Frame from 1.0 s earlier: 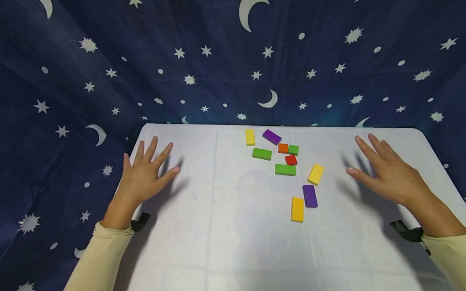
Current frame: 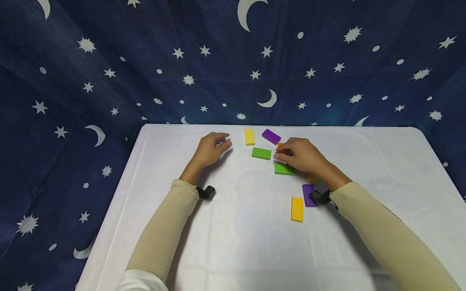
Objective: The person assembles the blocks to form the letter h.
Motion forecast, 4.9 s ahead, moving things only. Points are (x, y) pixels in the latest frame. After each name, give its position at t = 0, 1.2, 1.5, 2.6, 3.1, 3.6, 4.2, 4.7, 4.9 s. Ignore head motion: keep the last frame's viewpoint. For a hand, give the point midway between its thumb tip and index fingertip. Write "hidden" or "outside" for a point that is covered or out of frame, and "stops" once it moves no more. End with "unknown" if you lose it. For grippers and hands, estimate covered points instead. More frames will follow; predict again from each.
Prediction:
yellow rectangular block: (249, 137) (245, 139) (240, 162) (246, 190) stops
green rectangular block: (261, 154) (264, 155) (266, 154) (250, 170) stops
left hand: (231, 138) (243, 137) (241, 159) (246, 187) stops
right hand: (278, 155) (265, 156) (269, 155) (252, 167) stops

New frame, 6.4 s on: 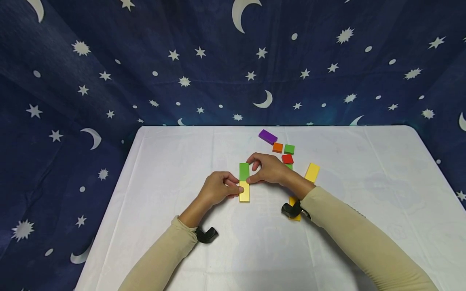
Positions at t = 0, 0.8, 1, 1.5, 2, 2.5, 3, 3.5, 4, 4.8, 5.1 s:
green rectangular block: (290, 167) (290, 167) (290, 167) (283, 170) (281, 169) (281, 170) (279, 170) (275, 168) (265, 162) (249, 151) (247, 148)
left hand: (242, 189) (240, 182) (237, 174) (245, 182) stops
right hand: (248, 173) (252, 165) (261, 155) (282, 162) (281, 169) (280, 170) (278, 170) (274, 164) (265, 157) (251, 146) (248, 144)

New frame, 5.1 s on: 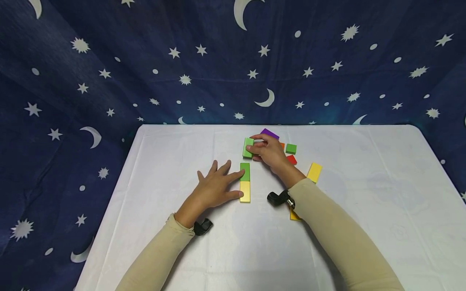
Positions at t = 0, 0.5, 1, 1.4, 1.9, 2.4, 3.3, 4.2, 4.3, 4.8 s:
right hand: (249, 143) (248, 147) (247, 147) (248, 148) (248, 151) stops

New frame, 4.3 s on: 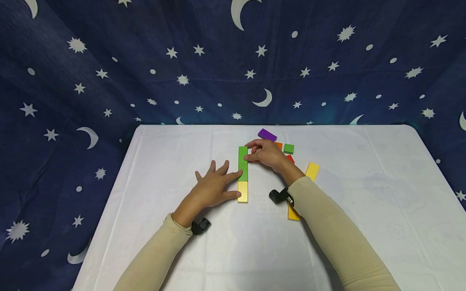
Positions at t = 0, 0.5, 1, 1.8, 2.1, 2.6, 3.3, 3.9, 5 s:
yellow rectangular block: (293, 213) (293, 213) (293, 213) (293, 213) (293, 213) (293, 208) (290, 201) (285, 185) (260, 154)
right hand: (245, 153) (246, 153) (246, 152) (267, 156) (282, 185) (292, 204) (294, 200) (287, 188) (263, 155)

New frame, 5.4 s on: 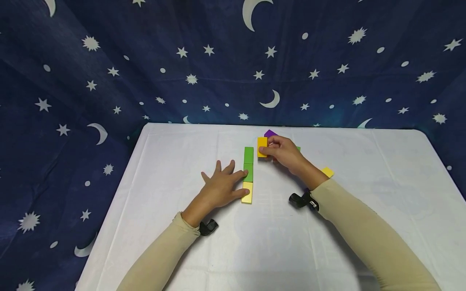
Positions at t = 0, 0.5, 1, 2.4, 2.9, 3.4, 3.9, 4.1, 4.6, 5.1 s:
yellow rectangular block: (262, 147) (261, 141) (255, 133) (252, 137) stops
right hand: (265, 148) (262, 142) (258, 130) (254, 134) stops

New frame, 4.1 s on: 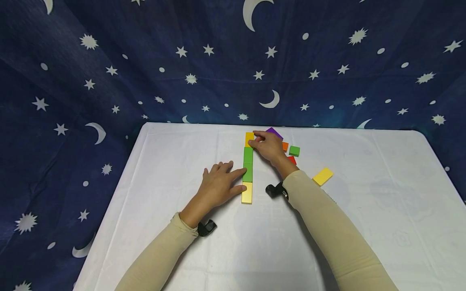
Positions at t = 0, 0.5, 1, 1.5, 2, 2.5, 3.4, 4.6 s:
right hand: (253, 136) (252, 136) (252, 136) (252, 136) (254, 135) (268, 131) (310, 184) (312, 193)

